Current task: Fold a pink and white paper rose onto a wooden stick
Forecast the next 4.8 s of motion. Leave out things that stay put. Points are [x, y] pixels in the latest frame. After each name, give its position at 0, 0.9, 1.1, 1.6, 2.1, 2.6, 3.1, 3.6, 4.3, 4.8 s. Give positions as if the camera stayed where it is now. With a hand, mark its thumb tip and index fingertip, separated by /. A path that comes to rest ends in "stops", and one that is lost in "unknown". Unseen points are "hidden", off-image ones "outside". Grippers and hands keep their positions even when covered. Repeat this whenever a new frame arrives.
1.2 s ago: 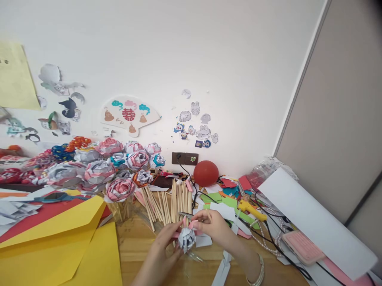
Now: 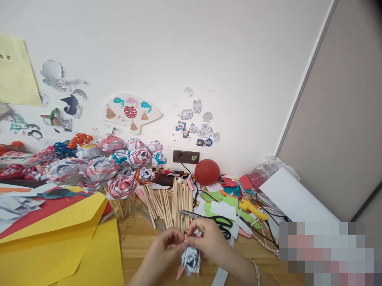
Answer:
pink and white paper rose: [190, 259] [190, 259] [190, 266] [192, 275] [192, 272] [191, 274] [188, 264] [184, 258] [188, 246] [188, 252]
short wooden stick: hidden [203, 238] hidden hidden hidden hidden [196, 248] [198, 251] hidden hidden
left hand: [189, 240]/[183, 246] [186, 244]/[183, 249] [189, 251]/[182, 254] [191, 256]/[181, 260] [186, 260]/[183, 263] [189, 256]/[190, 251] [186, 243]/[181, 257] [184, 237]/[179, 253] [186, 237]/[186, 237] [187, 240]/[185, 238]
right hand: [188, 242]/[188, 238] [183, 243]/[188, 246] [183, 247]/[187, 244] [187, 258]/[190, 253] [188, 258]/[189, 252] [191, 254]/[189, 257] [190, 246]/[185, 254] [184, 254]/[180, 255] [187, 234]/[189, 230] [185, 241]/[186, 236]

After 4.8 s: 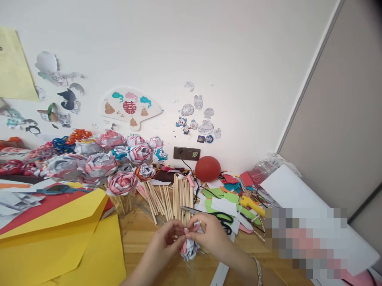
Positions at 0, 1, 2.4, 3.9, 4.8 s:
pink and white paper rose: [189, 247] [191, 261] [185, 262] [186, 254] [187, 250]
left hand: [188, 236]/[186, 233] [192, 246]/[184, 244] [186, 241]/[179, 242] [188, 233]/[179, 238] [187, 236]/[189, 232]
right hand: [186, 237]/[187, 231] [187, 241]/[189, 239] [184, 246]/[182, 247] [197, 239]/[181, 243] [189, 234]/[188, 232]

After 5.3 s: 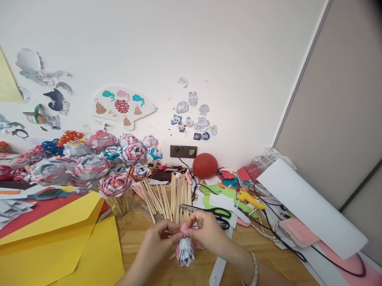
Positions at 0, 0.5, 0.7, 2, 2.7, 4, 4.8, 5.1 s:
pink and white paper rose: [185, 249] [186, 246] [185, 252] [184, 264] [186, 259] [187, 246] [186, 243] [186, 241]
short wooden stick: hidden [201, 232] [200, 234] [194, 246] [196, 237] hidden [197, 229] [199, 233]
left hand: [185, 233]/[180, 235] [183, 236]/[183, 242] [184, 241]/[181, 246] [187, 238]/[179, 243] [186, 234]/[180, 242] [183, 228]/[178, 234] [184, 233]/[184, 233] [183, 234]/[185, 236]
right hand: [182, 230]/[188, 230] [184, 236]/[186, 239] [182, 239]/[186, 238] [187, 243]/[180, 250] [187, 242]/[182, 240] [193, 213]/[190, 218] [184, 235]/[188, 232] [183, 235]/[186, 235]

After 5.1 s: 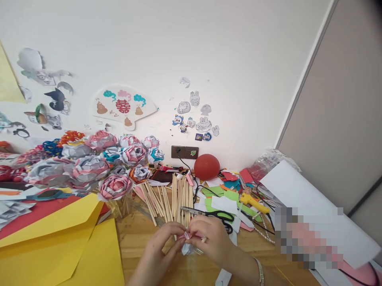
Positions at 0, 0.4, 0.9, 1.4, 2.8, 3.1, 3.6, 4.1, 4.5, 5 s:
pink and white paper rose: [187, 247] [189, 262] [190, 279] [189, 275] [186, 264] [186, 265] [188, 243] [192, 243] stops
short wooden stick: [202, 238] hidden hidden hidden hidden [196, 249] hidden hidden hidden hidden
left hand: [184, 239]/[186, 241] [189, 246]/[184, 247] [190, 256]/[182, 256] [186, 252]/[180, 264] [183, 237]/[182, 250] [184, 238]/[183, 251] [179, 227]/[176, 235] [186, 238]/[191, 226] [186, 237]/[192, 227] [187, 236]/[187, 241]
right hand: [185, 241]/[188, 241] [183, 250]/[187, 243] [187, 263]/[190, 252] [188, 254]/[191, 254] [186, 258]/[182, 255] [186, 258]/[184, 257] [191, 228]/[191, 223] [190, 230]/[188, 228] [190, 229]/[189, 227] [188, 233]/[188, 231]

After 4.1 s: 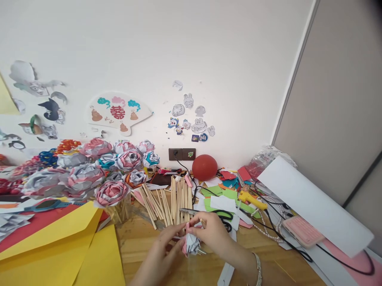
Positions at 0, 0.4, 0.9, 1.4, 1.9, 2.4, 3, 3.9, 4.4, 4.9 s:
pink and white paper rose: [191, 244] [190, 244] [190, 246] [189, 269] [188, 266] [188, 267] [185, 262] [182, 246] [187, 250] [189, 252]
left hand: [185, 239]/[190, 227] [185, 238]/[191, 227] [186, 237]/[186, 242] [189, 254]/[180, 254] [188, 249]/[177, 255] [183, 249]/[179, 258] [185, 243]/[177, 251] [175, 238]/[172, 238] [183, 241]/[188, 227] [186, 242]/[187, 237]
right hand: [189, 231]/[187, 229] [189, 230]/[187, 228] [187, 234]/[187, 232] [185, 252]/[187, 248] [186, 248]/[187, 247] [185, 250]/[184, 248] [186, 244]/[182, 249] [190, 223]/[188, 221] [189, 232]/[186, 228] [188, 235]/[185, 234]

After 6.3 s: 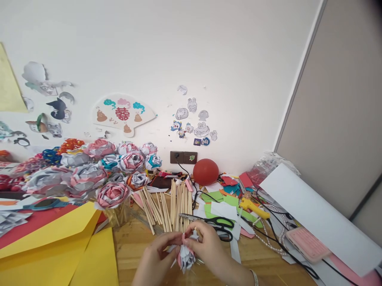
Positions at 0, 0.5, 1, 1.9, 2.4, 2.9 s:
pink and white paper rose: [186, 255] [187, 260] [188, 262] [189, 278] [189, 272] [184, 267]
left hand: [180, 247]/[184, 238] [182, 247]/[184, 244] [186, 249]/[184, 252] [181, 258]/[180, 271] [183, 254]/[182, 259] [183, 246]/[176, 252]
right hand: [188, 242]/[186, 237] [186, 243]/[187, 239] [185, 246]/[189, 244] [186, 260]/[190, 260] [190, 251]/[185, 253] [183, 252]/[177, 253]

